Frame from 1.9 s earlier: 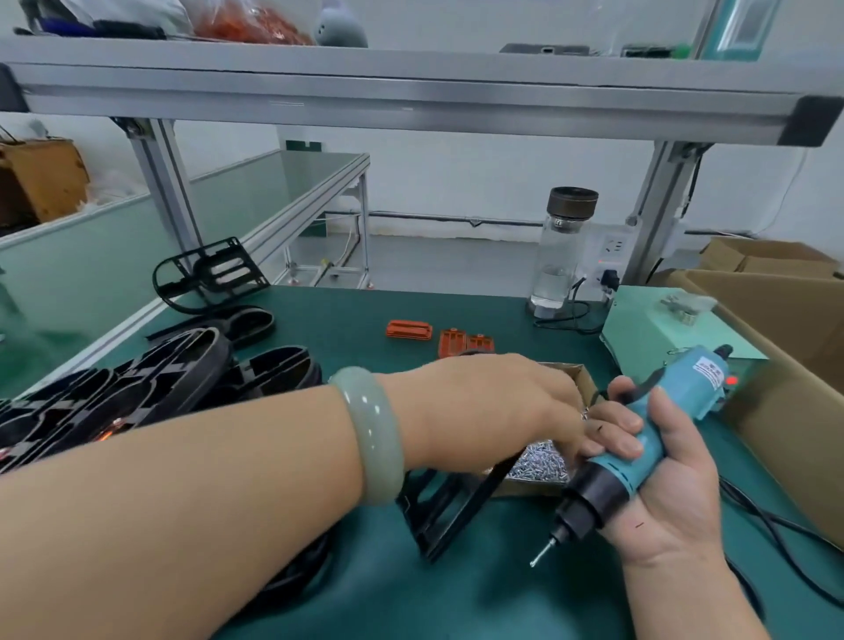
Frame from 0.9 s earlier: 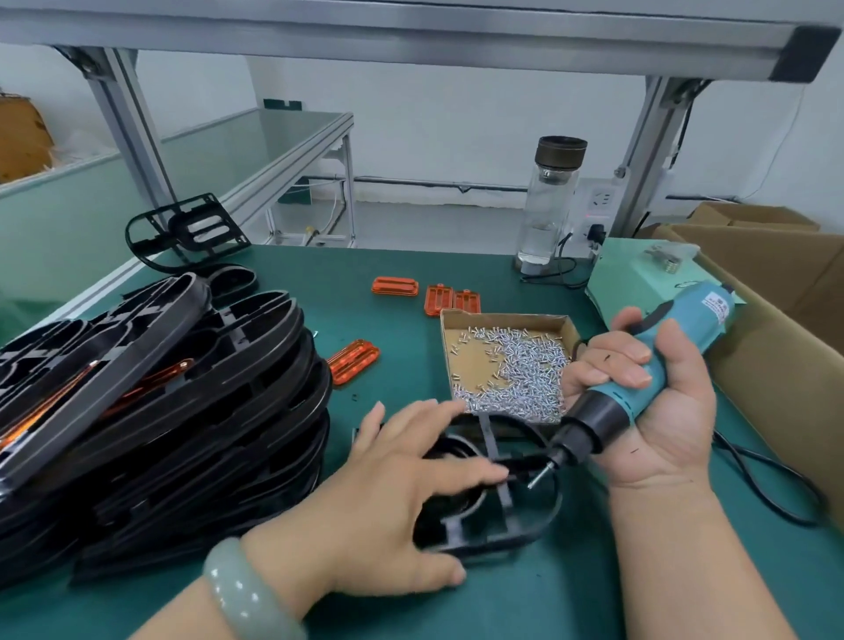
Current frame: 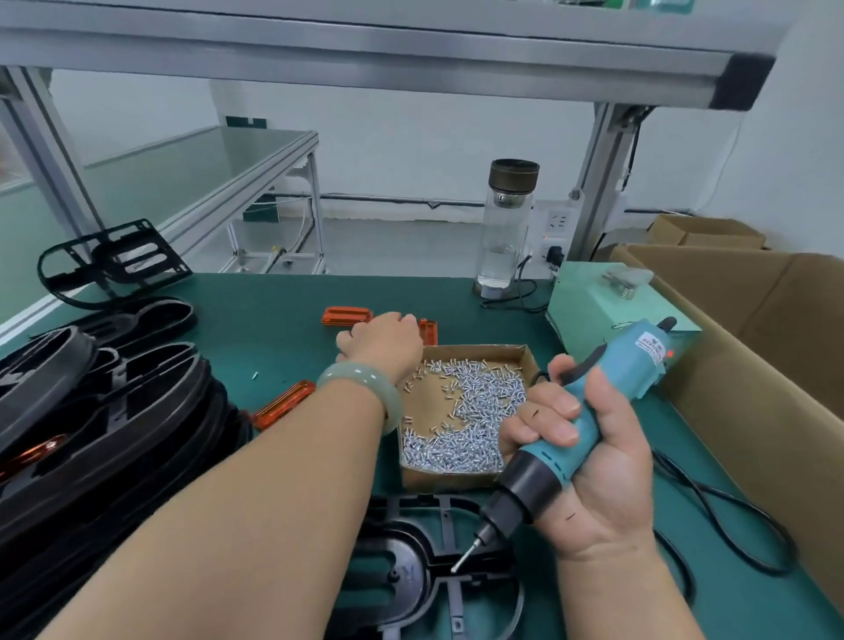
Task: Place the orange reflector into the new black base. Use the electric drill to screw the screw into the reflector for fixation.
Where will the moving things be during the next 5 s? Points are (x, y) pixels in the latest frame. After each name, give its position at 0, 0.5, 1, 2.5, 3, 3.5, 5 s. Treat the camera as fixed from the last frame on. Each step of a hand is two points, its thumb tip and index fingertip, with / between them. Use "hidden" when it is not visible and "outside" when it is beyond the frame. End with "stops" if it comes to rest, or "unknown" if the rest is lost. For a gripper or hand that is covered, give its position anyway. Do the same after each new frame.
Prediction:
teal electric screwdriver: (576, 429) (569, 432) (567, 436) (564, 433) (558, 432) (549, 434) (579, 431)
orange reflector: (387, 320) (389, 312) (397, 398) (379, 587) (369, 596) stops
left hand: (398, 322)/(400, 333) (364, 317)/(372, 301) (381, 400)/(384, 379) (377, 543)/(406, 514) (435, 421)/(434, 425) (450, 408)/(436, 416) (392, 505)/(407, 511)
right hand: (600, 382)/(564, 362) (587, 388)/(552, 367) (572, 372)/(549, 369) (557, 373)/(542, 371) (550, 374)/(533, 372) (542, 376)/(524, 375) (567, 375)/(564, 386)

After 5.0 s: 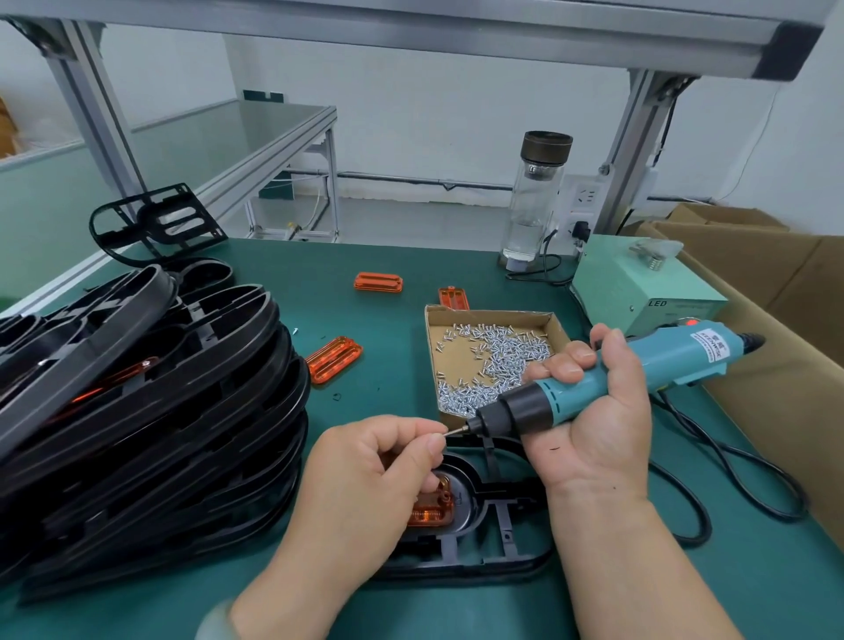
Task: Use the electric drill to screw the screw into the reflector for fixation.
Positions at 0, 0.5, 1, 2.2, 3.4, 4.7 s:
teal electric screwdriver: (613, 376) (613, 375) (639, 365) (621, 328) (608, 315) (646, 335)
orange reflector: (426, 505) (426, 505) (426, 502) (447, 505) stops
small silver screw: (446, 434) (447, 436) (466, 446) (471, 495) hidden (468, 496)
left hand: (440, 434)/(457, 435) (440, 437)/(453, 446) (429, 471)/(440, 467) (448, 473)/(460, 466) stops
right hand: (604, 326)/(600, 336) (601, 328)/(596, 329) (619, 318)/(621, 330) (542, 329)/(548, 317) (513, 343)/(522, 324) (594, 318)/(585, 302)

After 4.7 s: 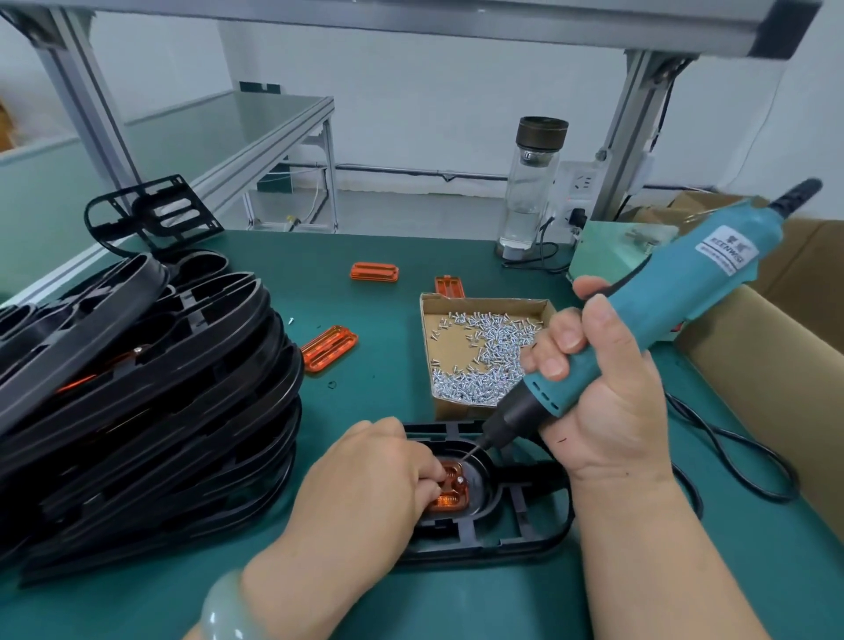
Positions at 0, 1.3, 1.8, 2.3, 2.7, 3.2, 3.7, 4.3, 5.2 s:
teal electric screwdriver: (633, 317) (606, 332) (605, 333) (608, 337) (617, 352) (615, 361) (604, 365) (594, 366) (607, 345)
small silver screw: hidden hidden hidden hidden (408, 409) (440, 415) (443, 415) (447, 417) (445, 458)
left hand: (445, 458)/(454, 448) (463, 356)/(474, 357) (483, 338)/(490, 337) (467, 337)/(473, 356) (406, 403)/(413, 384) (431, 409)/(446, 415) (434, 406)/(449, 427) (442, 415)/(449, 408) (447, 498)/(435, 433)
right hand: (582, 300)/(574, 285) (568, 307)/(557, 294) (572, 305)/(559, 294) (579, 306)/(569, 294) (609, 305)/(603, 309) (608, 307)/(602, 317) (605, 310)/(595, 318) (586, 309)/(580, 323) (574, 301)/(578, 313)

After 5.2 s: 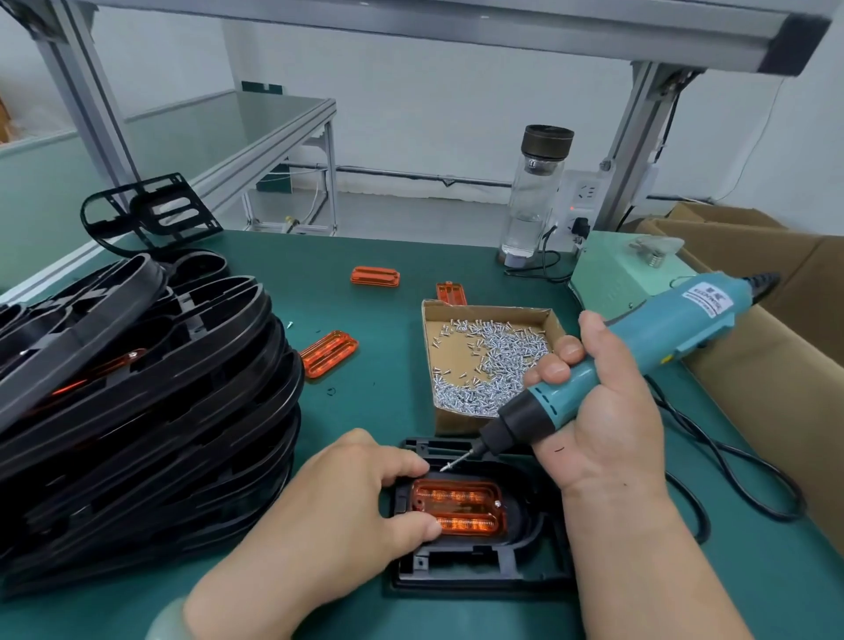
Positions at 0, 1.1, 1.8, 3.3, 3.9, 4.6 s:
teal electric screwdriver: (617, 359) (582, 321) (548, 316) (594, 346) (661, 352) (690, 375)
black plastic base: (462, 519) (458, 524) (457, 525) (467, 527) (475, 527) (430, 414)
orange reflector: (458, 507) (458, 507) (458, 507) (458, 507) (462, 519) (419, 437)
small silver screw: (446, 468) (423, 498) (421, 497) (428, 505) hidden hidden
left hand: (450, 512)/(437, 444) (447, 517)/(431, 462) (452, 518)/(437, 479) (458, 514)/(448, 445) (478, 436)/(482, 408) (388, 409)/(374, 355)
right hand: (584, 313)/(587, 325) (473, 347)/(486, 323) (442, 374)/(451, 349) (490, 377)/(486, 342) (622, 324)/(615, 304) (726, 320)/(725, 312)

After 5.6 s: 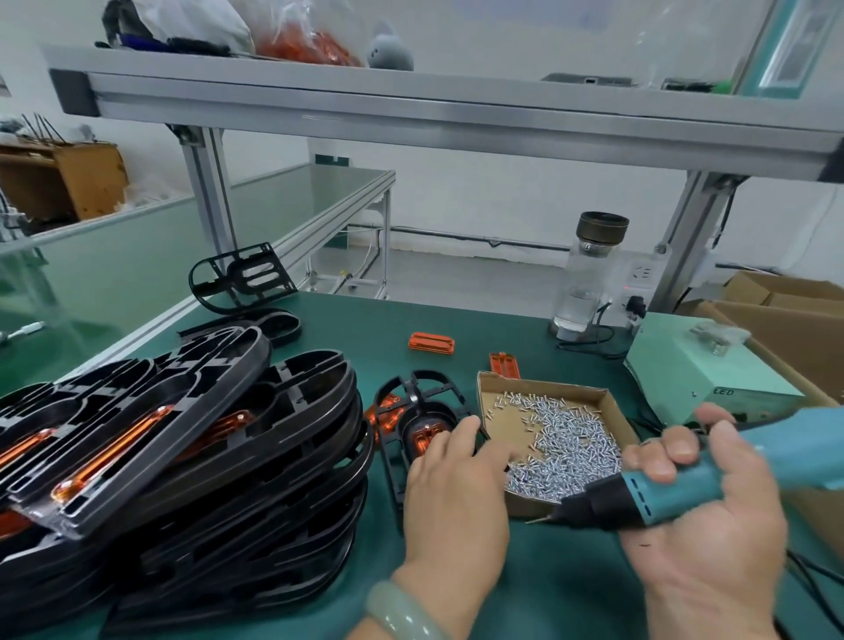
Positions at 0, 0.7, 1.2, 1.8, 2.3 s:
teal electric screwdriver: (705, 475) (719, 467) (695, 454) (695, 478) (709, 615)
black plastic base: (422, 429) (389, 416) (388, 413) (393, 434) (393, 434)
orange reflector: (429, 437) (384, 427) (381, 432) (384, 451) (384, 451)
left hand: (492, 456)/(513, 426) (422, 455)/(446, 426) (447, 460)/(449, 415) (493, 555)/(522, 508) (433, 605)/(462, 568)
right hand: (711, 424)/(711, 417) (684, 418)/(681, 413) (659, 413)/(642, 407) (811, 434)/(613, 402) outside

